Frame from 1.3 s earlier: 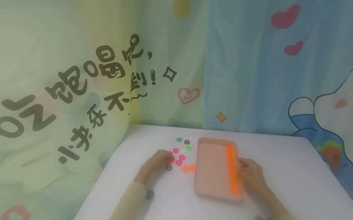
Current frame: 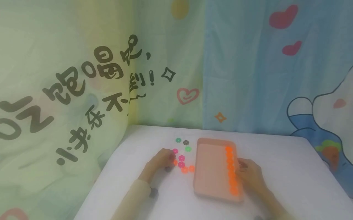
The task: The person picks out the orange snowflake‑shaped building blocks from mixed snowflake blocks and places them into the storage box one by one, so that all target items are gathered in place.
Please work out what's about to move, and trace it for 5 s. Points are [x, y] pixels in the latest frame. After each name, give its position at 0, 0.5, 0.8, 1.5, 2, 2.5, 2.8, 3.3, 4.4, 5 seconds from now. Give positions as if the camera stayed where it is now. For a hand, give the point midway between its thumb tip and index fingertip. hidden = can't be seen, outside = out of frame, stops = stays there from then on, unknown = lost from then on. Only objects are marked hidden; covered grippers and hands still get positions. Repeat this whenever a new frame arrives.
orange snowflake block: [175, 163] [176, 161] [176, 160] [180, 151] [181, 150] [188, 144] [196, 141] [209, 141] [219, 148] [220, 148]
left hand: [179, 160] [181, 159] [182, 158] [183, 147] [184, 146] [191, 140] [198, 137] [210, 137] [219, 148] [218, 146]

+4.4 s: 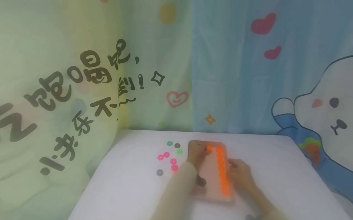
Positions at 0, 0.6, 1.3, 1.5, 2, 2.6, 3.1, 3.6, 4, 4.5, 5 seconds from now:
left hand: [209, 148] [209, 147] [209, 143] [209, 143] [207, 141] [211, 136] [199, 132] [185, 148] [186, 160] [188, 167] [189, 167]

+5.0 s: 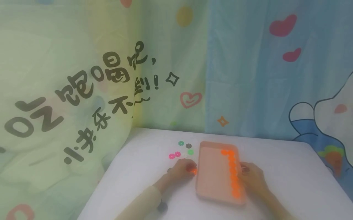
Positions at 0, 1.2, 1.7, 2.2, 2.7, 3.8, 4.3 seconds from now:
orange snowflake block: [194, 171] [195, 169] [192, 158] [200, 150] [213, 145] [226, 148] [225, 154]
left hand: [199, 168] [200, 166] [198, 155] [206, 147] [217, 143] [230, 147] [230, 152]

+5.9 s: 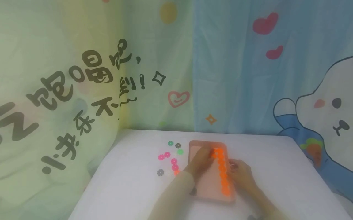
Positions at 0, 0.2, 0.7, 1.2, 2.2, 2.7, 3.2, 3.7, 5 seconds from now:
left hand: [216, 145] [216, 145] [217, 152] [216, 152] [216, 149] [209, 136] [193, 139] [184, 153] [184, 169]

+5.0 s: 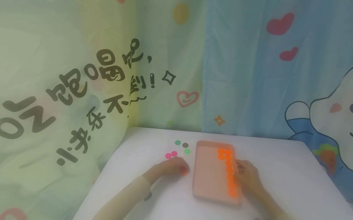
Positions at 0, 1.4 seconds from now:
orange snowflake block: [184, 172] [190, 157]
left hand: [191, 169] [194, 154]

